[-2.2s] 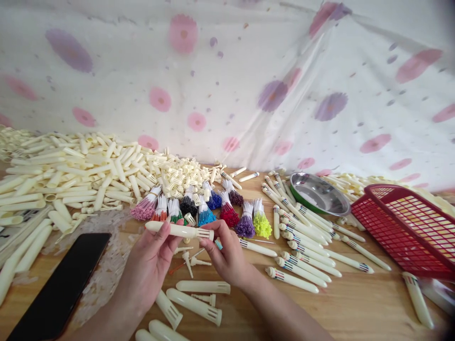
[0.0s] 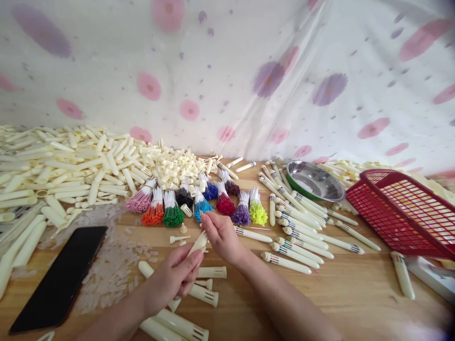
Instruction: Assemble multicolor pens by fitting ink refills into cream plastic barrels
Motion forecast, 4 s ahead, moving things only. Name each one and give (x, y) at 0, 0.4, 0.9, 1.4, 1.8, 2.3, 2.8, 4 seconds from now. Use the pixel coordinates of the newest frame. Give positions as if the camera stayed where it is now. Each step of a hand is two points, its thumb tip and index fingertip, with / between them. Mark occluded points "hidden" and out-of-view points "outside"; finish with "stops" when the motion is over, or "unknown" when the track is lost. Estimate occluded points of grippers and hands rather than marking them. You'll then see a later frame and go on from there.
cream pen barrel: (196, 248) (194, 243) (198, 253) (196, 243) (197, 247) (198, 236) (196, 242) (198, 227)
cream slotted pen top: (203, 237) (201, 233) (207, 239) (203, 234) (204, 239) (204, 229) (204, 234) (204, 216)
left hand: (205, 250)/(194, 267) (194, 245)/(193, 253) (198, 246)/(196, 266) (200, 246)/(194, 259) (207, 248)/(197, 263) (198, 240)/(195, 241) (209, 243)/(195, 256) (199, 228)/(199, 238)
right hand: (201, 216)/(208, 232) (200, 213)/(206, 228) (203, 218)/(208, 236) (199, 215)/(207, 233) (203, 217)/(208, 235) (205, 207)/(205, 225) (203, 212)/(206, 230) (207, 202)/(207, 214)

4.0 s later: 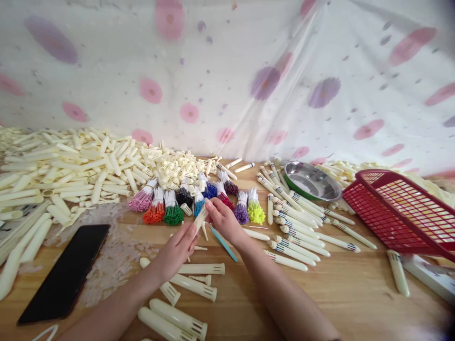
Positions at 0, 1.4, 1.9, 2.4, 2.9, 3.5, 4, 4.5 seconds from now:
cream pen barrel: (198, 224) (198, 236) (190, 251) (189, 250) (191, 246) (184, 255) (192, 245) (189, 241)
cream slotted pen top: (203, 213) (208, 221) (200, 241) (197, 242) (197, 240) (198, 240) (198, 239) (196, 235)
left hand: (198, 224)/(199, 235) (197, 245)/(196, 258) (197, 251)/(196, 263) (197, 247)/(189, 265) (197, 248)/(191, 264) (190, 243)/(184, 265) (196, 246)/(187, 266) (192, 244)/(189, 250)
right hand: (206, 200)/(207, 212) (267, 257)/(266, 261) (193, 221)/(209, 239) (195, 218)/(204, 237) (193, 215)/(204, 233) (199, 217)/(200, 236) (196, 215)/(200, 235) (194, 215)/(201, 232)

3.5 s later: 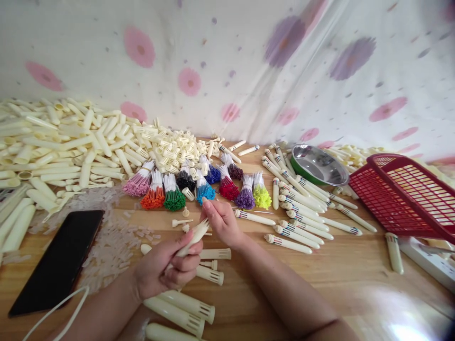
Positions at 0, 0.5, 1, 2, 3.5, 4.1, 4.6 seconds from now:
cream pen barrel: (189, 244) (196, 232) (193, 227) (197, 240) (192, 235) (199, 233) (195, 232)
left hand: (195, 232)/(189, 255) (201, 234)/(192, 254) (196, 230)/(192, 236) (205, 234)/(199, 252) (211, 226)/(211, 247) (211, 225)/(201, 245) (203, 231)/(198, 246)
right hand: (204, 203)/(205, 223) (200, 200)/(204, 222) (198, 201)/(206, 218) (198, 209)/(213, 224) (211, 202)/(210, 214) (213, 201)/(217, 219) (204, 204)/(208, 221)

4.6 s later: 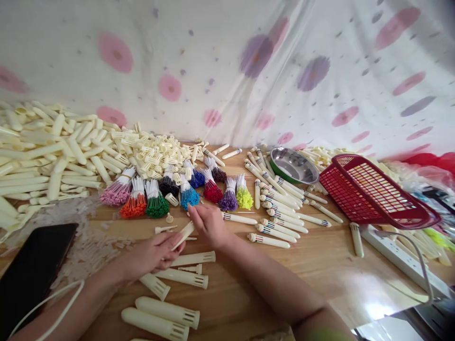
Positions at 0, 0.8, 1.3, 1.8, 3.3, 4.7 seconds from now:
cream pen barrel: (180, 239) (167, 234) (164, 230) (166, 243) (180, 266) (180, 266)
cream slotted pen top: (189, 228) (172, 226) (165, 221) (169, 236) (205, 264) (205, 264)
left hand: (186, 237)/(181, 252) (167, 236)/(165, 240) (165, 232)/(165, 243) (172, 245)/(172, 252) (10, 209)/(16, 197) (119, 225)/(131, 218)
right hand: (187, 209)/(192, 226) (171, 206)/(180, 224) (164, 200)/(176, 218) (166, 213)/(177, 231) (173, 164)/(170, 159) (169, 172)/(166, 165)

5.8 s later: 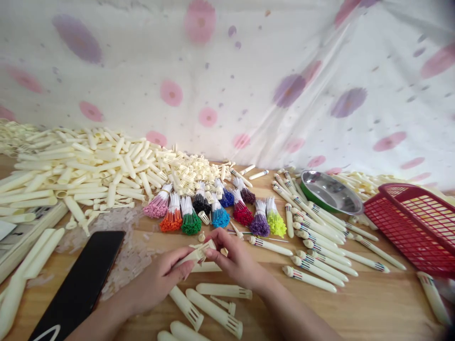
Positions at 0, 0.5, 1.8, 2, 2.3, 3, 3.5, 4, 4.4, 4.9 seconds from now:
cream pen barrel: (191, 259) (197, 276) (201, 261) (200, 264) (200, 261) (199, 273) (206, 265) (202, 268) (201, 252) (198, 253)
cream slotted pen top: (208, 247) (208, 266) (208, 253) (207, 256) (208, 254) (213, 256) (213, 258) (211, 260) (214, 245) (216, 245)
left hand: (197, 261)/(204, 253) (216, 286)/(212, 283) (214, 267)/(206, 274) (215, 270)/(200, 277) (212, 265)/(209, 274) (208, 257)/(203, 283) (210, 265)/(196, 287) (211, 270)/(207, 284) (205, 256)/(208, 250) (210, 256)/(209, 254)
right hand: (205, 249)/(205, 246) (203, 248)/(209, 264) (200, 232)/(211, 250) (200, 236)/(210, 253) (202, 231)/(211, 250) (210, 230)/(214, 249) (212, 234)/(221, 256) (208, 236)/(217, 257) (216, 227)/(220, 246) (219, 228)/(220, 244)

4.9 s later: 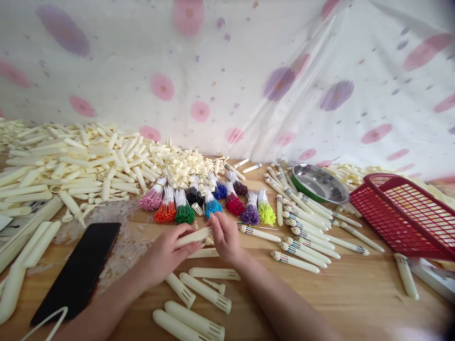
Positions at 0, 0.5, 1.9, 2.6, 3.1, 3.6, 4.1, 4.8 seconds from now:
cream pen barrel: (190, 240) (193, 237) (215, 248) (209, 246) (208, 244) (208, 242) (209, 238) (209, 238)
cream slotted pen top: (206, 232) (205, 230) (221, 244) (218, 242) (219, 240) (214, 238) (215, 234) hidden
left hand: (200, 242)/(200, 241) (197, 237)/(199, 249) (222, 249)/(216, 260) (212, 247)/(205, 257) (213, 249)/(212, 242) (210, 246)/(208, 243) (211, 241)/(210, 239) (205, 234)/(207, 228)
right hand: (209, 216)/(210, 232) (207, 213)/(208, 227) (219, 224)/(224, 242) (220, 228)/(226, 240) (223, 225)/(224, 238) (214, 224)/(216, 240) (215, 222)/(217, 236) (219, 232)/(222, 233)

